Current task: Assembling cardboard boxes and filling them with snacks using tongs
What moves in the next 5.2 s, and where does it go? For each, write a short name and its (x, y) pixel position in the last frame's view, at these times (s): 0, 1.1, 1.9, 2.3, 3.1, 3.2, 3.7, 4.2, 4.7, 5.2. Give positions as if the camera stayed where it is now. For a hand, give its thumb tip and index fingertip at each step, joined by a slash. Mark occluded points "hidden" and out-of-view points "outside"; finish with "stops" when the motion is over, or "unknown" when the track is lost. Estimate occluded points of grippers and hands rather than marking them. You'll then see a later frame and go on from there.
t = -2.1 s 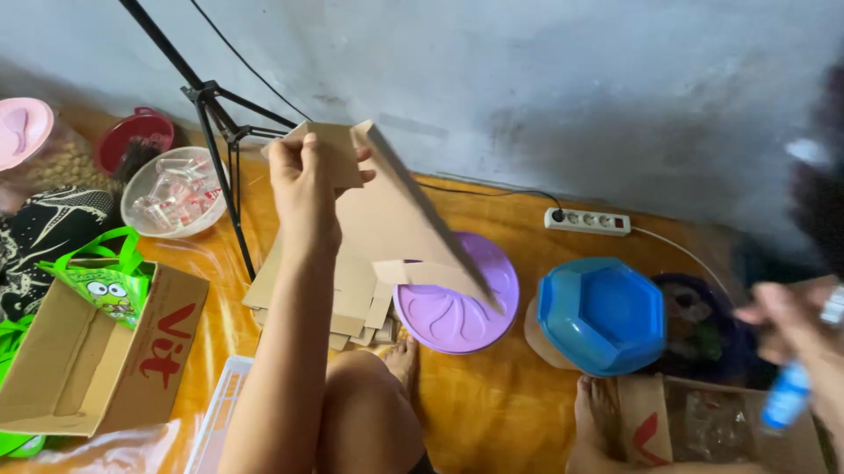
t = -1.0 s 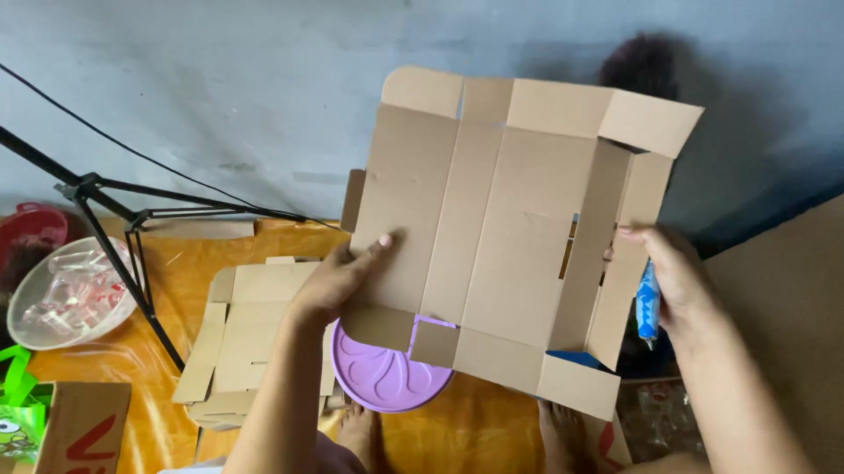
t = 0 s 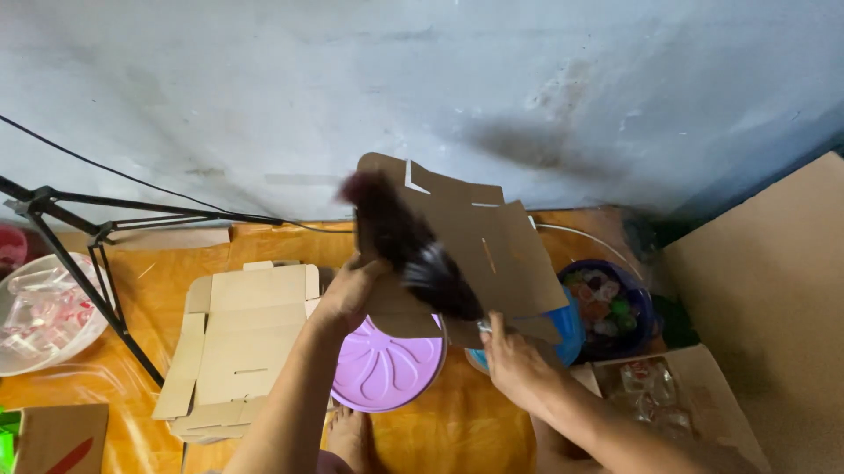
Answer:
brown folding cardboard box: (468, 250) (448, 250) (467, 248) (434, 239) (484, 198) (498, 201) (520, 187) (484, 304) (478, 313) (466, 298)
feather duster with blue handle: (433, 274) (493, 280) (441, 284) (564, 241) (629, 157) (627, 155) (658, 152) (532, 212) (535, 287) (510, 288)
left hand: (381, 267)/(390, 260) (379, 255)/(389, 256) (389, 257)/(399, 256) (369, 241)/(370, 252) (375, 253)/(337, 231) (438, 290)/(396, 229) (449, 270)/(456, 250) (420, 272)/(416, 265) (406, 266)/(415, 270) (392, 250)/(390, 248)
right hand: (487, 342)/(494, 328) (504, 326)/(515, 314) (473, 349)/(476, 320) (568, 274)/(587, 275) (598, 226)/(611, 220) (594, 225)/(611, 220) (639, 203)/(623, 219) (543, 274)/(558, 262) (551, 339)/(547, 318) (515, 349)/(522, 315)

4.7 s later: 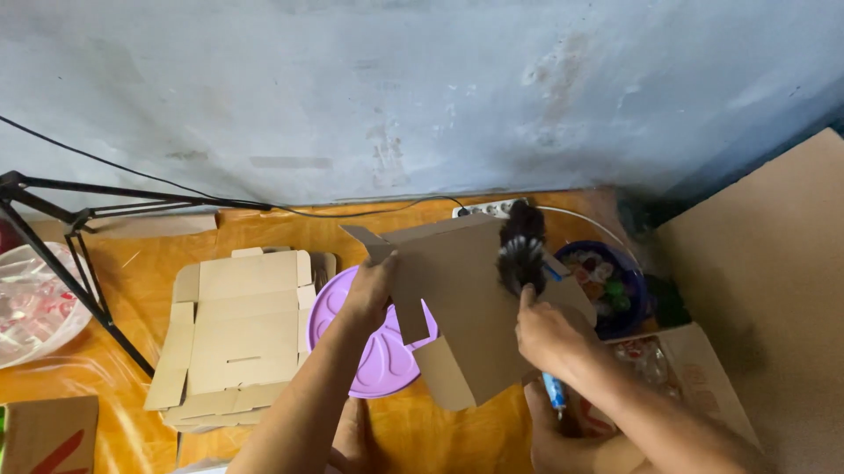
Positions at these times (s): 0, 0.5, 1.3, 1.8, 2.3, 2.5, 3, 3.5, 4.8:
brown folding cardboard box: (468, 303) (456, 287) (456, 279) (392, 224) (390, 208) (414, 187) (366, 155) (390, 170) (426, 174)
feather duster with blue handle: (525, 276) (501, 278) (467, 243) (459, 263) (484, 239) (396, 262) (479, 272) (456, 227) (680, 376)
left hand: (395, 255)/(404, 260) (381, 239)/(378, 237) (394, 239)/(394, 229) (330, 215)/(335, 203) (329, 214)/(334, 202) (345, 226)/(345, 217) (307, 202)/(303, 192) (354, 214)/(353, 200) (385, 224)/(396, 218)
right hand: (541, 328)/(537, 307) (506, 338)/(512, 305) (540, 274)/(523, 254) (509, 314)/(515, 289) (504, 297)/(512, 303) (477, 315)/(481, 301) (461, 313)/(461, 326) (470, 309)/(477, 307) (639, 385)/(636, 385)

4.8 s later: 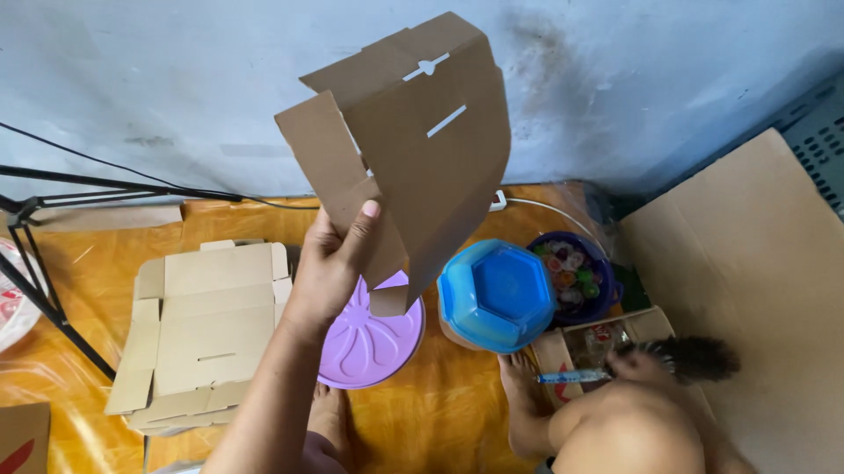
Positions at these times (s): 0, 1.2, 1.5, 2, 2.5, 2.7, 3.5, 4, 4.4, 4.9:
brown folding cardboard box: (415, 158) (463, 200) (452, 229) (462, 239) (456, 272) (457, 277) (456, 307) (474, 339) (440, 168) (459, 117)
feather duster with blue handle: (653, 362) (746, 371) stops
left hand: (371, 211)/(382, 205) (260, 163)/(266, 156) (287, 180)/(321, 188) (311, 198)/(320, 165) (311, 181)/(338, 178) (309, 179)/(333, 176) (319, 177)/(342, 175) (413, 278)/(399, 240) (368, 214)/(352, 204) (277, 168)/(339, 152)
right hand: (614, 371)/(611, 372) (574, 166)/(584, 143) (576, 173)/(572, 162) (596, 173)/(572, 150) (578, 180)/(549, 172) (576, 180)/(549, 175) (542, 195)/(536, 169) (503, 230)/(501, 205) (550, 191)/(562, 176) (549, 182)/(561, 148)

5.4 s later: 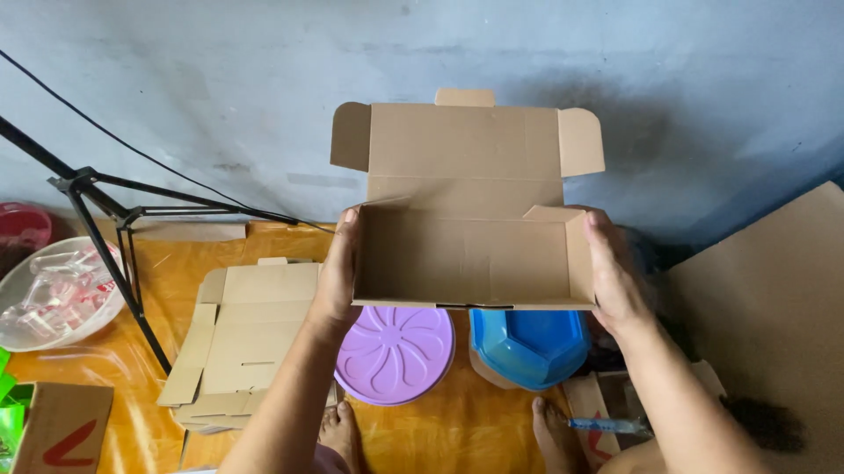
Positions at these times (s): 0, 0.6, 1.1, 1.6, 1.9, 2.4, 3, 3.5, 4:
brown folding cardboard box: (468, 211) (470, 216) (469, 219) (477, 223) (479, 226) (475, 262) (439, 268) (401, 303) (395, 314)
left hand: (350, 210)/(375, 194) (353, 215)/(366, 215) (355, 209)/(346, 187) (345, 211)/(365, 190) (365, 214)/(362, 187) (354, 214)/(370, 209) (349, 240)/(358, 227) (338, 276)/(347, 262) (361, 286)/(338, 268)
right hand: (592, 220)/(574, 208) (599, 218)/(592, 231) (592, 229)/(587, 210) (594, 214)/(590, 215) (590, 223)/(590, 214) (591, 223)/(571, 217) (523, 233)/(529, 245) (458, 276)/(474, 279) (449, 297)/(470, 294)

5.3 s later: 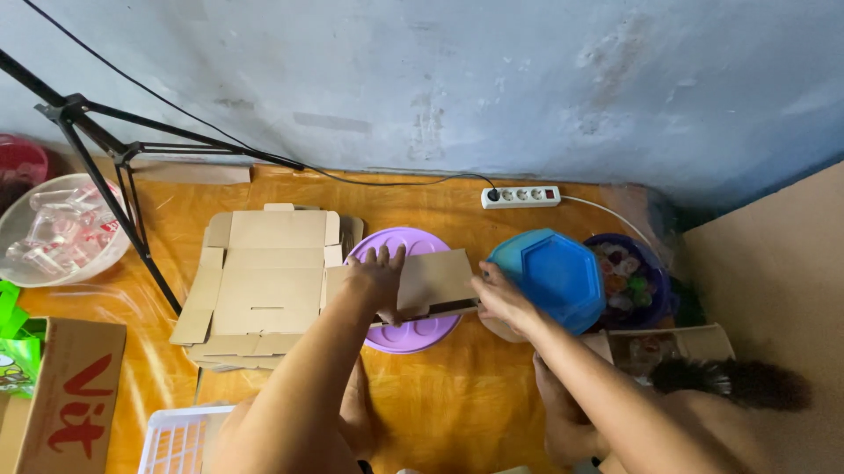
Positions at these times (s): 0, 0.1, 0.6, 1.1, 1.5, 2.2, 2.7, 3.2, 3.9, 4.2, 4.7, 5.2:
brown folding cardboard box: (406, 286) (406, 285) (407, 279) (411, 292) (373, 281) stops
left hand: (402, 326)/(401, 248) (404, 319)/(404, 251) (409, 287)/(404, 253) (419, 284)/(405, 232) (387, 255)/(367, 211) (431, 302)/(435, 251) (420, 343)/(443, 305) (395, 331)/(410, 295) (393, 327)/(409, 287) (395, 326)/(411, 286) (392, 324)/(407, 284) (387, 324)/(402, 283)
right hand: (468, 277)/(482, 266) (466, 290)/(481, 266) (462, 295)/(473, 278) (557, 261)/(548, 233) (650, 369)/(616, 348) outside/(662, 466) outside outside outside outside outside outside

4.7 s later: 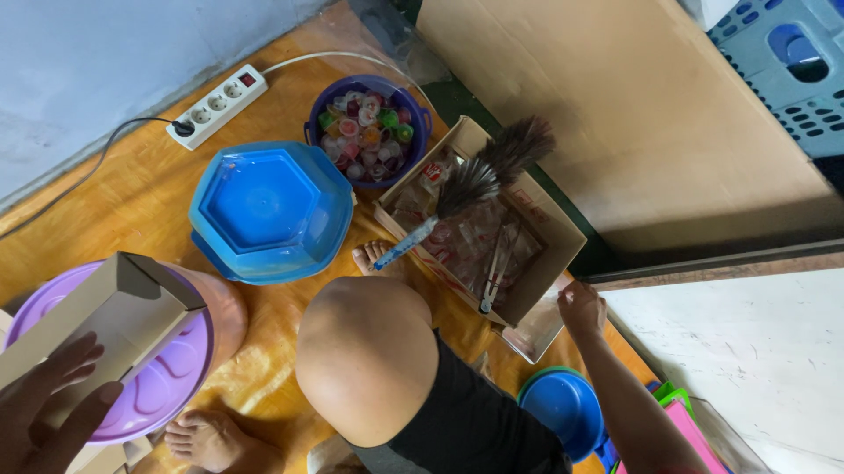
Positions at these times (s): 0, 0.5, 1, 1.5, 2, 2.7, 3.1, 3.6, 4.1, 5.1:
small clear plastic bag: hidden hidden hidden hidden hidden hidden hidden (595, 315) (269, 303) (85, 314)
left hand: (108, 402)/(86, 347) (109, 403)/(84, 348) (108, 403)/(84, 349) (100, 405)/(76, 349) (92, 409)/(67, 350) (88, 411)/(60, 352) (88, 411)/(61, 353) (86, 410)/(75, 358) (145, 404)/(100, 260) (68, 303)/(66, 287)
right hand: (565, 297)/(567, 296) (560, 298)/(564, 277) (557, 293)/(559, 277) (558, 289)/(560, 281) (548, 300)/(550, 284) (549, 304)/(548, 294) (547, 292)/(547, 301) (583, 288)/(592, 292) (274, 274)/(279, 266) (125, 282)/(127, 274)

